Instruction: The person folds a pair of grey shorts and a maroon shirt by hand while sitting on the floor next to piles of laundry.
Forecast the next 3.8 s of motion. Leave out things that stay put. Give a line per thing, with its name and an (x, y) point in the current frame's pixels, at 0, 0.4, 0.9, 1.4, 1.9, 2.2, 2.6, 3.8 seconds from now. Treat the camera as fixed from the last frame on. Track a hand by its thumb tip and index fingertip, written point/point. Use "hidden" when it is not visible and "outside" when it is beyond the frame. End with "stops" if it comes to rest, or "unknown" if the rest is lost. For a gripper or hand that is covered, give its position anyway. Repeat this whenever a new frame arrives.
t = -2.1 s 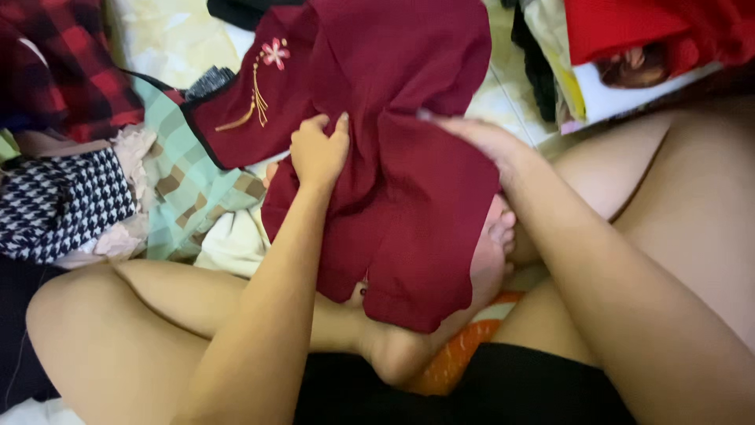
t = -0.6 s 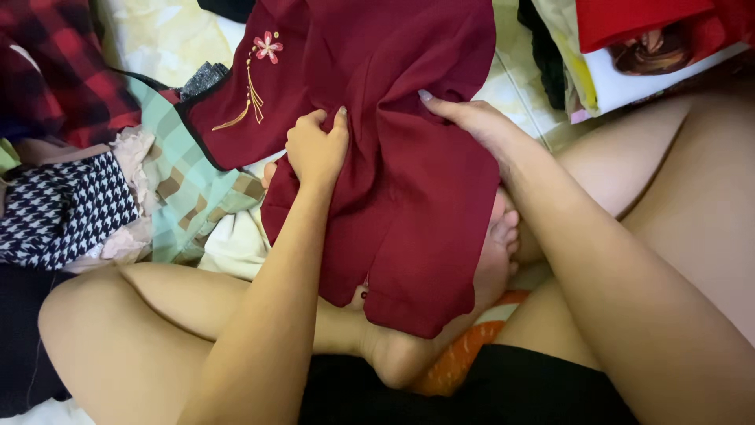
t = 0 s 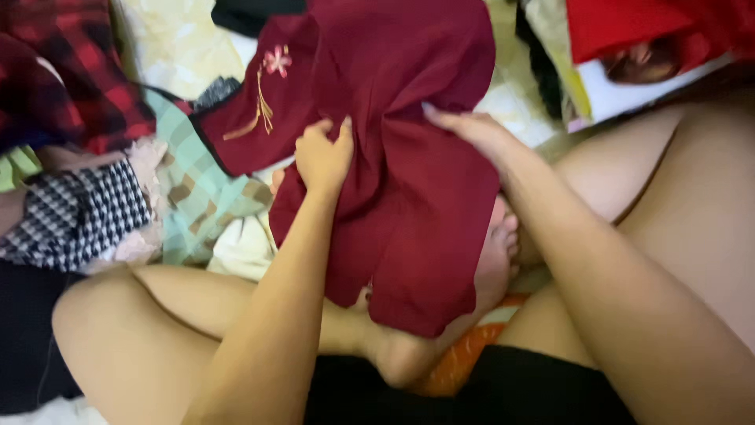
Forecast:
maroon embroidered shirt: (387, 139) (380, 141) (381, 130) (380, 129) (383, 127) stops
left hand: (346, 123)/(334, 131) (345, 121)/(331, 149) (347, 124)/(334, 136) (346, 124)/(340, 149) stops
right hand: (397, 114)/(432, 124) (418, 110)/(419, 120) (395, 111)/(429, 124) (418, 115)/(427, 131) (418, 112)/(427, 131) (402, 108)/(425, 121) (421, 113)/(427, 122) (425, 125)/(432, 134)

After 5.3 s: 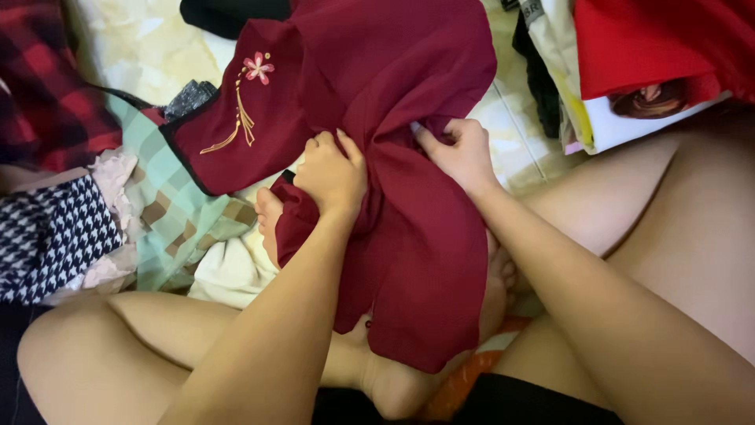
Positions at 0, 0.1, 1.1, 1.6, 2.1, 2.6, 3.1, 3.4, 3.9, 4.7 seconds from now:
maroon embroidered shirt: (383, 142) (384, 141) (364, 197) (364, 197) (366, 166) (316, 188) (342, 203) (376, 194) (358, 193) (324, 178)
left hand: (339, 140)/(333, 154) (339, 140)/(333, 155) (333, 73)/(333, 22) (312, 127)/(283, 102) (314, 175)/(269, 171) (95, 192)/(107, 211) (244, 167)/(230, 164) (238, 183)/(221, 170) (153, 158)/(155, 149) (198, 159)/(223, 168)
right hand: (419, 139)/(426, 152) (417, 139)/(424, 150) (464, 97)/(504, 49) (442, 133)/(466, 89) (438, 194)/(459, 175) (520, 155)/(503, 151) (460, 179)/(474, 167) (555, 126)/(529, 124) (527, 115)/(531, 88) (432, 236)/(460, 272)

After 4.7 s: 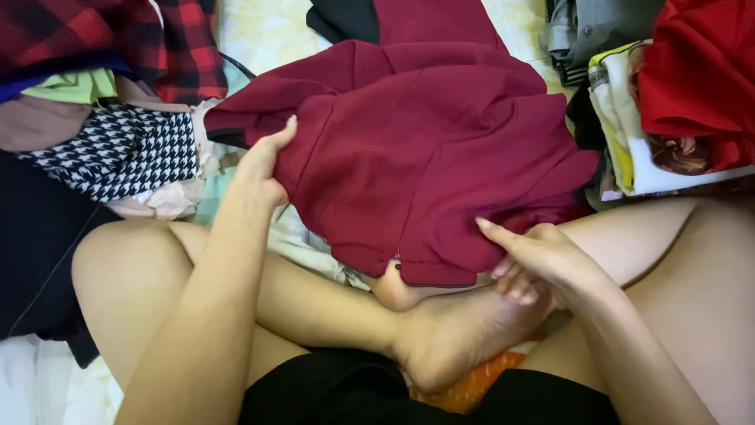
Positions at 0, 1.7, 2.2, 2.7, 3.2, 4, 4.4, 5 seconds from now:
maroon embroidered shirt: (419, 148) (335, 142) hidden (381, 7) outside (362, 93) (327, 28) (344, 34)
left hand: (302, 118)/(310, 135) (218, 160)/(244, 165) unknown
right hand: (479, 234)/(493, 276) (557, 134)/(503, 168) unknown

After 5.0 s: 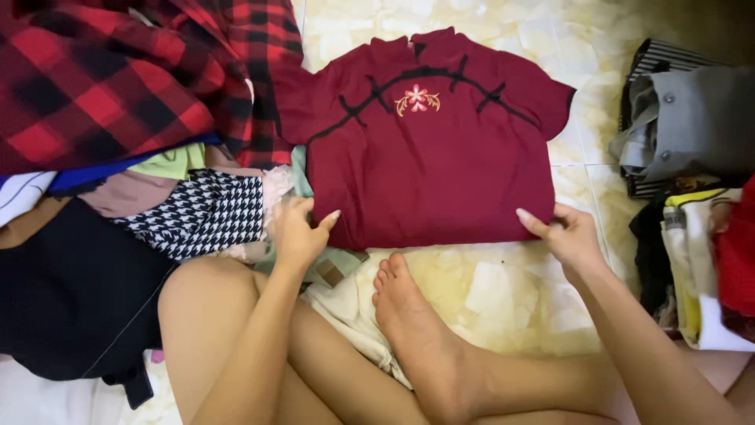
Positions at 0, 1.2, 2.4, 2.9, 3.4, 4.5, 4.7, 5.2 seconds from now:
maroon embroidered shirt: (425, 148) outside (451, 178) (454, 184) stops
left hand: (338, 219)/(322, 216) outside (342, 247)/(320, 245) (342, 255)/(332, 253) stops
right hand: (520, 217)/(529, 208) outside (558, 268)/(564, 275) (558, 263)/(562, 270) (575, 255)/(570, 271) stops

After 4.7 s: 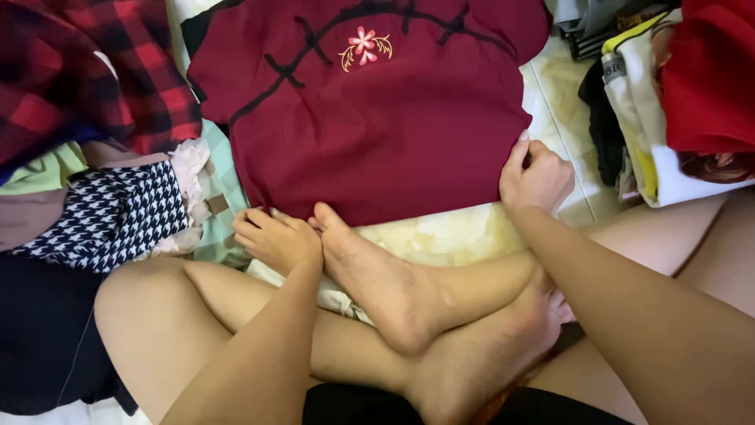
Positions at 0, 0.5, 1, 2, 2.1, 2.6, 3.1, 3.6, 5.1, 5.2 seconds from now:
maroon embroidered shirt: (372, 104) (371, 104) (372, 103) (373, 102) (369, 102) (372, 104) (368, 104) (371, 105) (399, 133) (397, 128)
left hand: (275, 218)/(263, 217) (272, 218)/(263, 219) (274, 217)/(263, 218) (272, 215)/(260, 216) (273, 218)/(260, 219) (272, 218)/(260, 218) (271, 218)/(260, 219) (271, 218)/(259, 219) (311, 146)/(281, 165) (306, 133)/(277, 153)
right hand: (524, 141)/(522, 163) (522, 141)/(522, 163) (522, 143)/(522, 165) (527, 145)/(525, 163) (524, 146)/(523, 165) (524, 147)/(523, 165) (523, 144)/(522, 164) (525, 145)/(524, 164) (489, 77)/(520, 98) (475, 64)/(489, 100)

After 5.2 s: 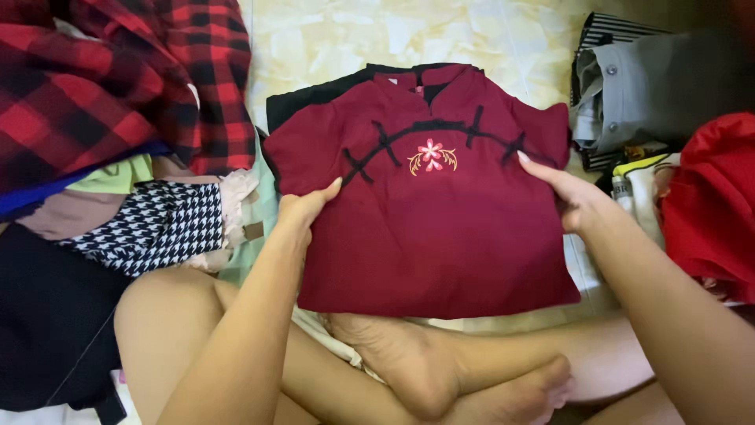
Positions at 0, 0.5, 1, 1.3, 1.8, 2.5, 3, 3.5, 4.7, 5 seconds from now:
maroon embroidered shirt: (431, 195) (424, 185) (437, 57) (431, 210) (434, 198) (435, 196) (436, 193) (429, 208) (430, 157) (430, 157)
left hand: (351, 184)/(316, 194) (349, 165)/(330, 166) (273, 82)/(262, 62) (312, 251)/(302, 228) (325, 193)/(321, 191) (328, 204)/(325, 211) (303, 201)/(292, 192) (350, 181)/(335, 157) (430, 240)/(433, 184) (419, 183)/(423, 157)
right hand: (508, 158)/(511, 186) (488, 152)/(487, 158) (587, 78)/(580, 45) (520, 260)/(552, 228) (529, 218)/(531, 212) (526, 231)/(549, 242) (553, 238)/(559, 226) (555, 230)/(580, 215) (432, 173)/(441, 132) (455, 158)/(462, 123)

